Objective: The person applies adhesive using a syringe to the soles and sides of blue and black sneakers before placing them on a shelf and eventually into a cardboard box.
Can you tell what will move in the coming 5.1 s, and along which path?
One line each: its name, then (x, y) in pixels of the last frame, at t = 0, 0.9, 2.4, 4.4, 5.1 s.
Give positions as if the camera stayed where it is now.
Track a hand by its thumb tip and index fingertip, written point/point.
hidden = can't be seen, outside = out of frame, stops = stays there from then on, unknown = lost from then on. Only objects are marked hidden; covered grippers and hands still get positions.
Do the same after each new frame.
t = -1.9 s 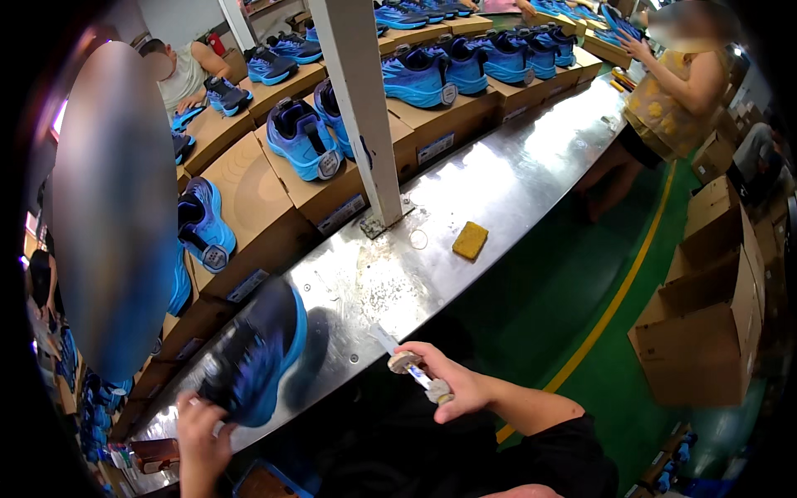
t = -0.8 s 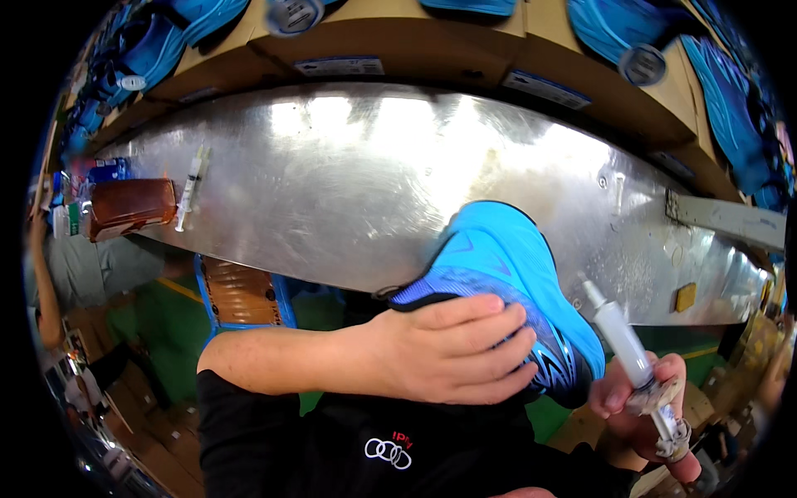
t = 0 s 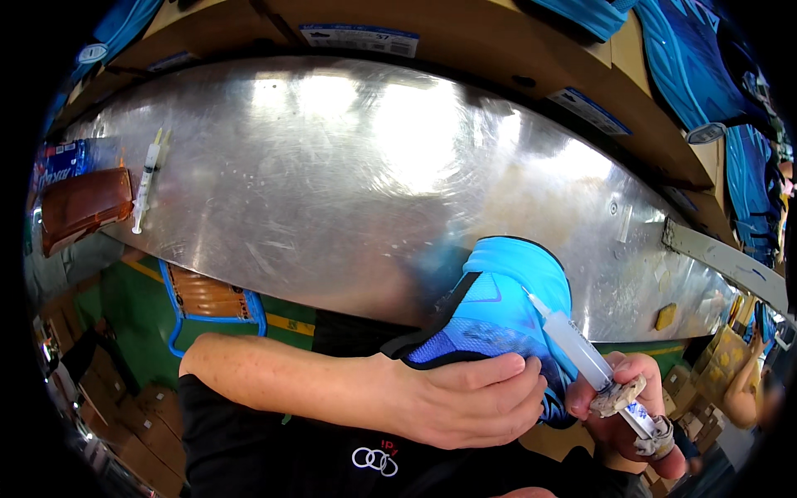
glue syringe with taped plunger: (600, 377) (602, 429) (603, 367) (603, 340) (603, 379)
blue and black sneaker: (498, 321) (481, 306) (759, 196) stops
blue and black sneaker with tag: (687, 65) (687, 65) (704, 76) (502, 306) (498, 297)
left hand: (493, 416)/(527, 404) (476, 372)/(511, 383) (710, 65)/(701, 27) (492, 421)/(510, 419) (492, 414)/(507, 417)
right hand: (657, 480)/(610, 372) (644, 492)/(611, 421) (571, 428)/(604, 354) (693, 439)/(623, 329) (669, 468)/(615, 372)

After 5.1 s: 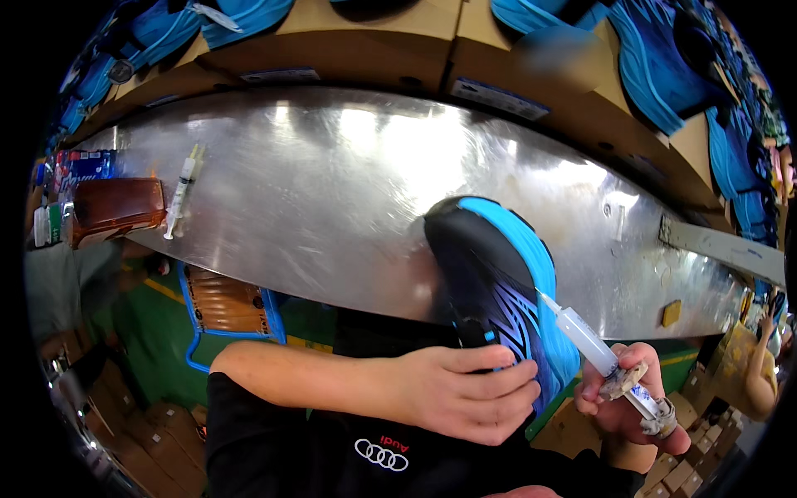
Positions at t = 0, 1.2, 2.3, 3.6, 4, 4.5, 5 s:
glue syringe with taped plunger: (606, 364) (579, 440) (638, 288) (616, 356) hidden hidden hidden
blue and black sneaker with tag: (504, 299) (476, 301) (520, 315) (711, 121) hidden hidden hidden
blue and black sneaker with tag: (550, 19) (550, 19) (550, 19) (601, 27) (494, 280) (479, 264) (467, 263)
left hand: (503, 407)/(516, 407) (481, 387)/(506, 398) (503, 415)/(517, 412) (625, 20)/outside (506, 274)/(520, 249) (482, 219)/(552, 206) (492, 244)/(511, 231)
right hand: (685, 448)/(618, 356) outside/(591, 441) (564, 436)/(634, 280) (575, 423)/(621, 347) (592, 401)/(620, 318) (591, 366)/(635, 307) (592, 380)/(631, 316)

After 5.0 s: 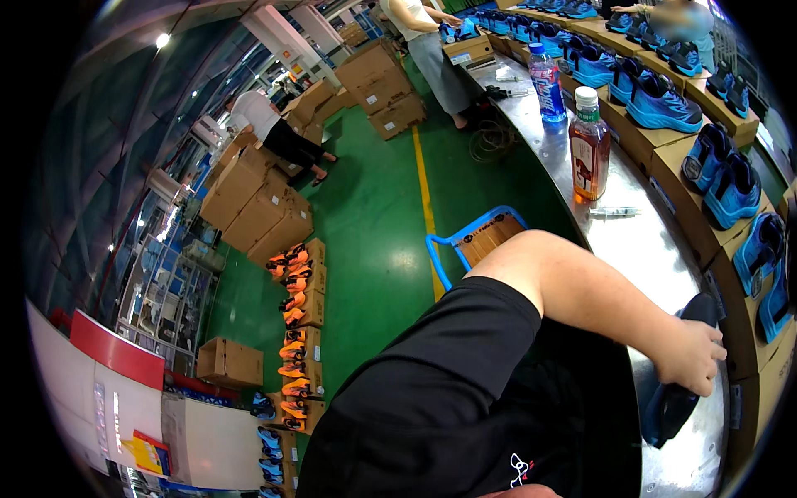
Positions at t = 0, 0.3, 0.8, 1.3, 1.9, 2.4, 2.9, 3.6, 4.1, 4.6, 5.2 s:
glue syringe with taped plunger: hidden outside (688, 492) (702, 438) (698, 452) outside outside (713, 402) (695, 453) outside outside
blue and black sneaker with tag: (679, 371) (689, 394) (660, 423) (647, 434) (649, 431) (652, 416) (651, 423) (638, 442) (643, 434) hidden hidden
blue and black sneaker with tag: (758, 253) (758, 253) (758, 253) (758, 253) (758, 253) (758, 253) (758, 253) (758, 253) (758, 253) (758, 253) (780, 298)
left hand: (684, 381)/(695, 382) (653, 429)/(675, 429) (638, 453)/(652, 457) (634, 455)/(645, 455) (636, 453)/(646, 452) (631, 448)/(645, 452) (623, 454)/(633, 463) (604, 472)/(615, 471) (619, 459)/(629, 465) unknown

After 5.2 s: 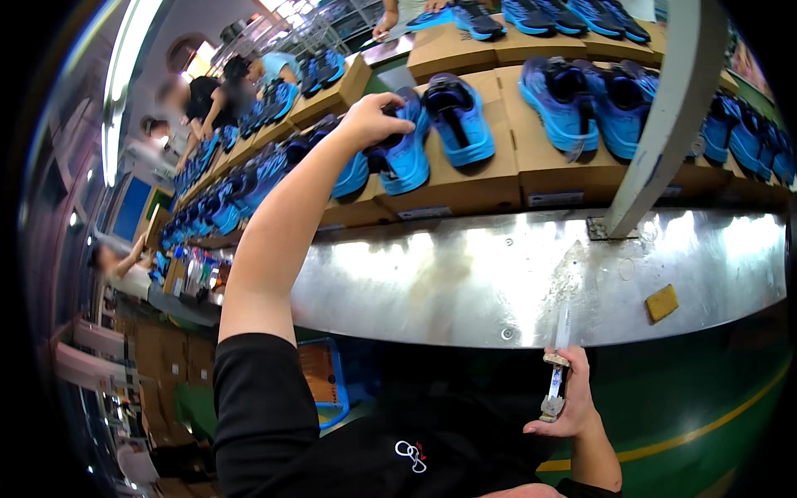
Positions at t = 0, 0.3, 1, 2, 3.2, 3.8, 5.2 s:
glue syringe with taped plunger: (558, 359) (574, 366) (575, 367) (462, 298) (507, 415) (472, 322) (589, 353)
blue and black sneaker with tag: (401, 143) (415, 267) (441, 291) (469, 339) (448, 328) (467, 345) (488, 124)
left hand: (408, 131)/(400, 110) (414, 267)/(415, 241) (433, 322)/(453, 311) (426, 384)/(425, 374) (428, 379)/(425, 377) (439, 397)/(442, 393) (460, 124)/(507, 110)
right hand: (517, 432)/(557, 355) (543, 426)/(575, 358) (544, 427)/(595, 351) (519, 320)/(454, 280) (536, 491)/(518, 410) (435, 437)/(444, 324) (530, 442)/(592, 349)

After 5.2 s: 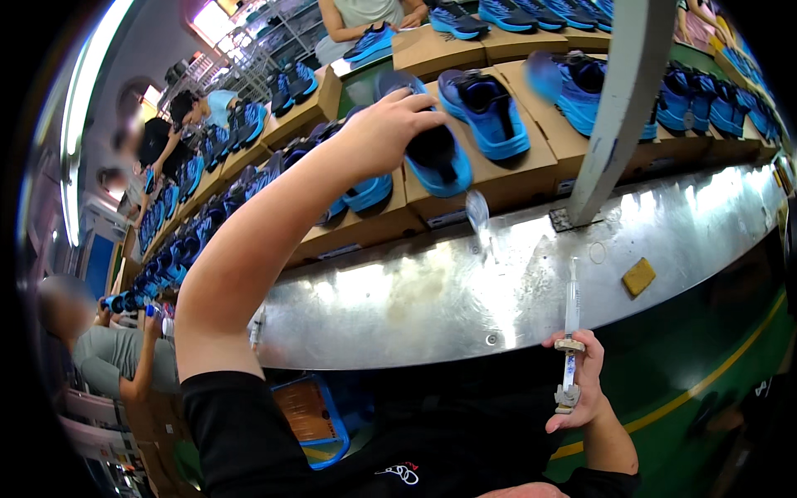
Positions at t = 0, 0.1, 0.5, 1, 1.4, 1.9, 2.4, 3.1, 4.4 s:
glue syringe with taped plunger: (570, 340) (570, 344) (546, 367) (529, 365) (548, 362) (443, 346) (437, 343) (485, 394) (583, 414)
blue and black sneaker with tag: (426, 137) (432, 142) (455, 131) (455, 131) (455, 131) (455, 131) (455, 131) hidden hidden
blue and black sneaker: (367, 187) (367, 187) (370, 153) (338, 247) (427, 352) (439, 358) (444, 366) (440, 359) (421, 347)
left hand: (398, 142)/(442, 119) (400, 132)/(439, 105) (379, 134)/(354, 118) (307, 298)/(292, 240) (384, 383)/(399, 378) (397, 397)/(402, 388) (397, 408)/(402, 389) (404, 399)/(407, 394) (380, 367)/(403, 360)
right hand: (533, 438)/(572, 335) (533, 441)/(571, 341) (510, 436)/(540, 356) (504, 427)/(526, 343) (534, 428)/(567, 338) (480, 400)/(443, 331) (433, 371)/(446, 339) (525, 449)/(495, 383) (636, 489)/(589, 404)

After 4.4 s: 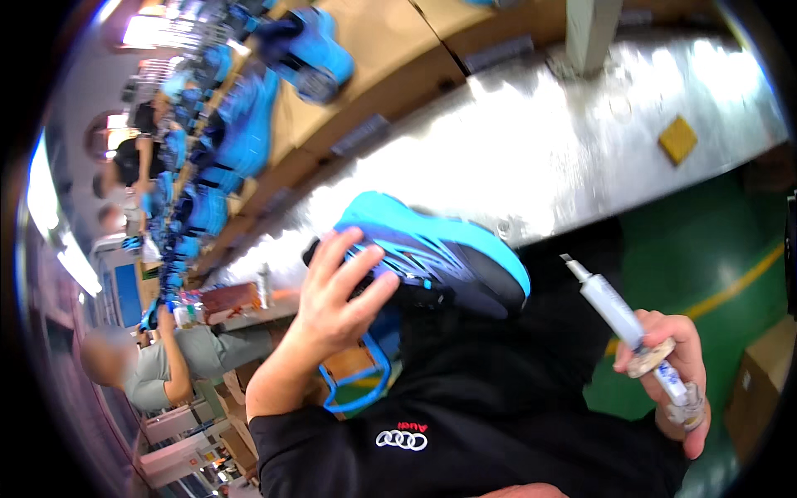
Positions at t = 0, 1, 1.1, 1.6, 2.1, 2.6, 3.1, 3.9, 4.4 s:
glue syringe with taped plunger: (636, 341) (644, 274) (648, 285) (614, 240) (590, 271) (411, 226) (392, 223) (541, 337) (586, 354)
blue and black sneaker: (423, 255) outside stops
blue and black sneaker with tag: (305, 52) (326, 35) (376, 109) (413, 234) (419, 254) (436, 256) (441, 256) (431, 256) (430, 263)
left hand: (374, 291)/(392, 279) (288, 40)/(284, 20) (311, 108)/(290, 88) (375, 247)/(378, 197) (420, 319)/(417, 314) (424, 334)/(415, 329) (423, 334)/(411, 328) (433, 322)/(427, 328) (420, 309)/(425, 313)
right hand: (688, 460)/(644, 326) (688, 356)/(641, 242) (668, 344)/(639, 258) (618, 339)/(625, 211) (651, 414)/(602, 237) (419, 246)/(390, 208) (342, 231)/(386, 197) (639, 456)/(550, 318) (679, 457)/(597, 338)

